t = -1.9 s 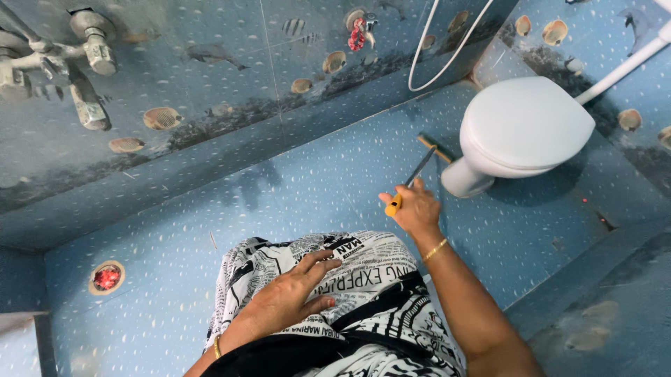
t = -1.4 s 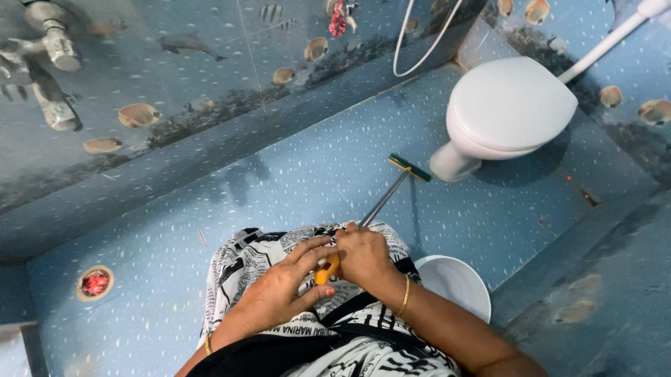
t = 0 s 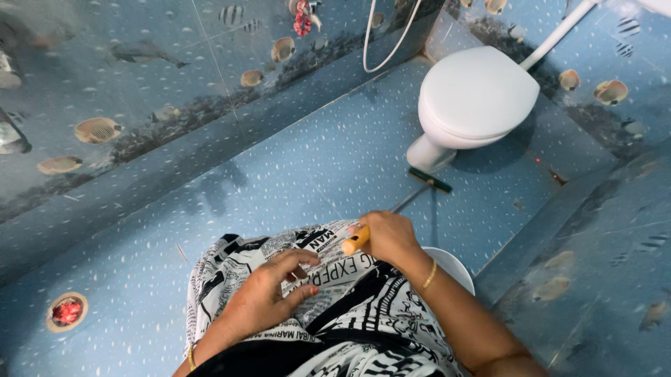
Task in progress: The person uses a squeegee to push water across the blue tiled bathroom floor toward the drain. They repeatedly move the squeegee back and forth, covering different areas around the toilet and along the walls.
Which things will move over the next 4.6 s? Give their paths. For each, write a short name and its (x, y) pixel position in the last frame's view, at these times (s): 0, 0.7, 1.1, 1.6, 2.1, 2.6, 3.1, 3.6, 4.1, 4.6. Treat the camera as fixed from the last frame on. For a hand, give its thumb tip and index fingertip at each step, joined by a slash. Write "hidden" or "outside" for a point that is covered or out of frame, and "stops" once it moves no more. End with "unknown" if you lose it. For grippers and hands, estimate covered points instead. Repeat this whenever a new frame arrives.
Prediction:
long-handled squeegee with yellow grip: (405, 202) (461, 191) (434, 207) (474, 209) (344, 221) (309, 219) (288, 231) (278, 236) (267, 230) (263, 226)
left hand: (317, 291)/(320, 260) (319, 299)/(324, 275) (317, 294)/(318, 256) (321, 292)/(319, 258) (253, 282)/(257, 269) (302, 320)/(295, 291) (309, 345)/(301, 323) (321, 347)/(320, 317) (313, 334)/(305, 307) (308, 307)/(307, 289)
right hand: (350, 238)/(365, 237) (412, 219)/(428, 216) (369, 216)/(371, 211) (417, 224)/(417, 215) (268, 262)/(282, 260) (270, 292)/(291, 275) (282, 298)/(304, 285) (293, 300)/(306, 289) (287, 286)/(300, 276) (281, 285)/(290, 274)

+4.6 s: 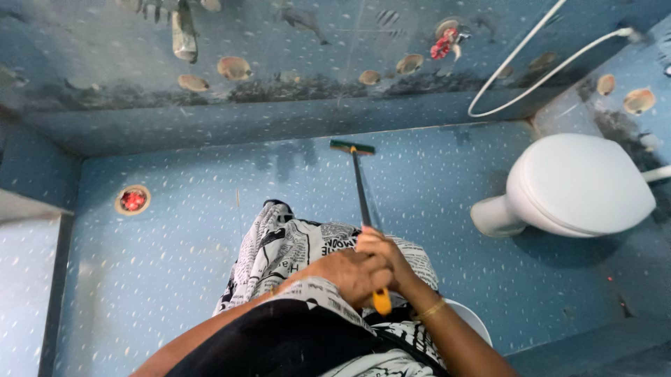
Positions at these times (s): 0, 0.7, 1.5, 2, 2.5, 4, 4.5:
long-handled squeegee with yellow grip: (364, 207) (347, 214) (316, 232) (319, 219) (303, 202) (287, 208) (292, 199)
left hand: (378, 298)/(384, 282) (405, 338)/(405, 301) (394, 333)/(398, 305) (386, 292)/(379, 283) (365, 261)/(362, 254) (328, 255)/(325, 243) (331, 249)/(331, 235)
right hand: (352, 265)/(362, 260) (371, 276)/(376, 270) (402, 274)/(385, 273) (362, 250)/(358, 257) (337, 232)/(340, 243) (340, 314)/(362, 296) (326, 303)/(356, 288)

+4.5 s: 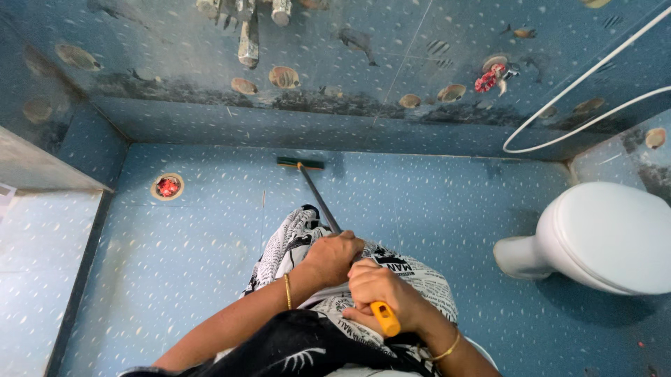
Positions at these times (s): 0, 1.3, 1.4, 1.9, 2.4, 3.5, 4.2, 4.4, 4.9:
long-handled squeegee with yellow grip: (325, 210) (362, 218) (369, 215) (378, 211) (390, 211) (426, 208) (449, 207) (448, 214) (457, 205)
left hand: (352, 265)/(354, 251) (368, 282)/(375, 221) (371, 287)/(375, 224) (376, 299)/(385, 233) (375, 302)/(385, 236) (377, 304)/(387, 242) (378, 305)/(389, 253) (378, 306)/(388, 255) (377, 307)/(386, 258)
right hand: (348, 317)/(380, 308) (367, 310)/(400, 308) (376, 285)/(406, 291) (384, 279)/(412, 279) (392, 283)/(422, 283) (422, 259)/(435, 261) (446, 250)/(462, 260) (433, 265)/(449, 271) (445, 250)/(462, 254)

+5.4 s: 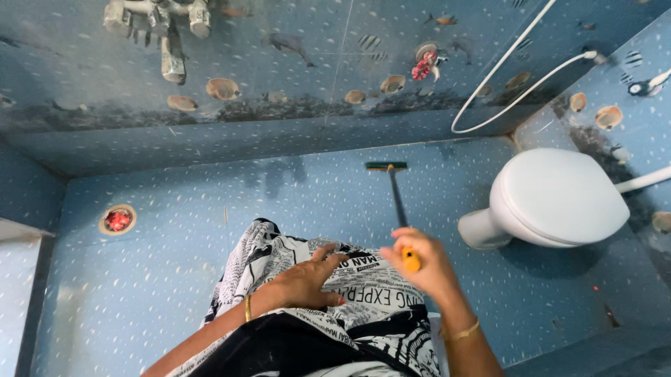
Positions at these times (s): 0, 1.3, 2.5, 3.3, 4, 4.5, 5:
long-handled squeegee with yellow grip: (399, 206) (388, 213) (365, 216) (321, 247) (298, 230) (288, 231) (281, 235)
left hand: (342, 305)/(346, 255) (346, 310)/(352, 257) (347, 310)/(351, 263) (342, 307)/(335, 239) (335, 288)/(322, 228) (320, 297)/(318, 242) (321, 289)/(313, 251)
right hand: (383, 255)/(399, 256) (382, 259)/(396, 262) (374, 275)/(387, 270) (381, 316)/(395, 314) (335, 297)/(340, 288) (311, 312)/(327, 302) (320, 311)/(333, 302)

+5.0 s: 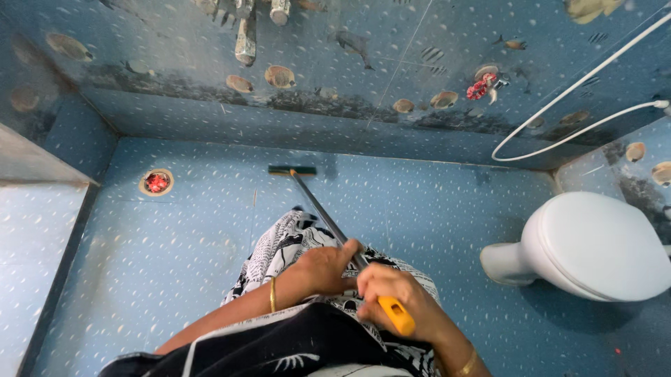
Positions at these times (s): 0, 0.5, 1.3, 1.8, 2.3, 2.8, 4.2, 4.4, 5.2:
long-handled squeegee with yellow grip: (331, 225) (322, 223) (289, 216) (249, 206) (227, 204) (182, 185) (179, 194) (184, 193) (231, 190)
left hand: (358, 287)/(355, 247) (349, 280)/(351, 239) (331, 247)/(323, 232) (299, 241)/(277, 226) (281, 254)/(279, 236) (219, 211)/(211, 211) (238, 226)/(223, 227) (247, 226)/(232, 227) (289, 234)/(283, 222)
right hand: (361, 311)/(376, 305) (368, 315)/(384, 303) (355, 274)/(354, 259) (304, 274)/(302, 256) (276, 275)/(276, 261) (280, 284)/(273, 267) (305, 299)/(298, 282) (297, 294)/(294, 277) (272, 248)/(274, 231)

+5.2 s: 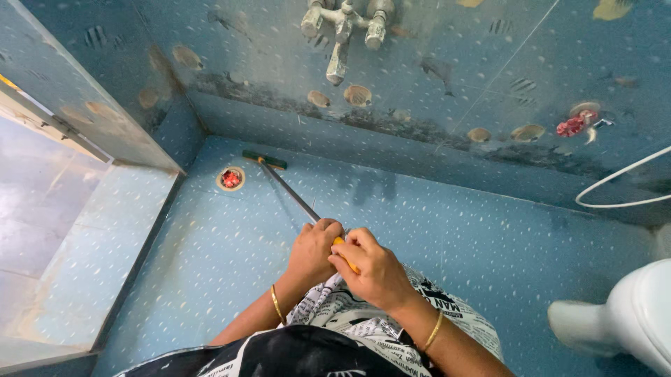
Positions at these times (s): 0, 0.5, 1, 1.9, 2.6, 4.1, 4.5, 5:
long-handled squeegee with yellow grip: (299, 200) (303, 200) (307, 205) (344, 228) (350, 227) (381, 226) (401, 220) (425, 239)
left hand: (344, 250)/(339, 237) (346, 254)/(341, 243) (349, 246)/(339, 221) (341, 237)/(341, 215) (362, 257)/(369, 224) (369, 266)/(378, 225) (395, 316)/(409, 239) (421, 333)/(430, 307)
right hand: (331, 264)/(336, 247) (337, 269)/(337, 257) (340, 275)/(340, 261) (353, 267)/(362, 258) (366, 288)/(367, 274) (367, 280)/(373, 276) (389, 259)/(393, 246) (396, 280)/(405, 266)

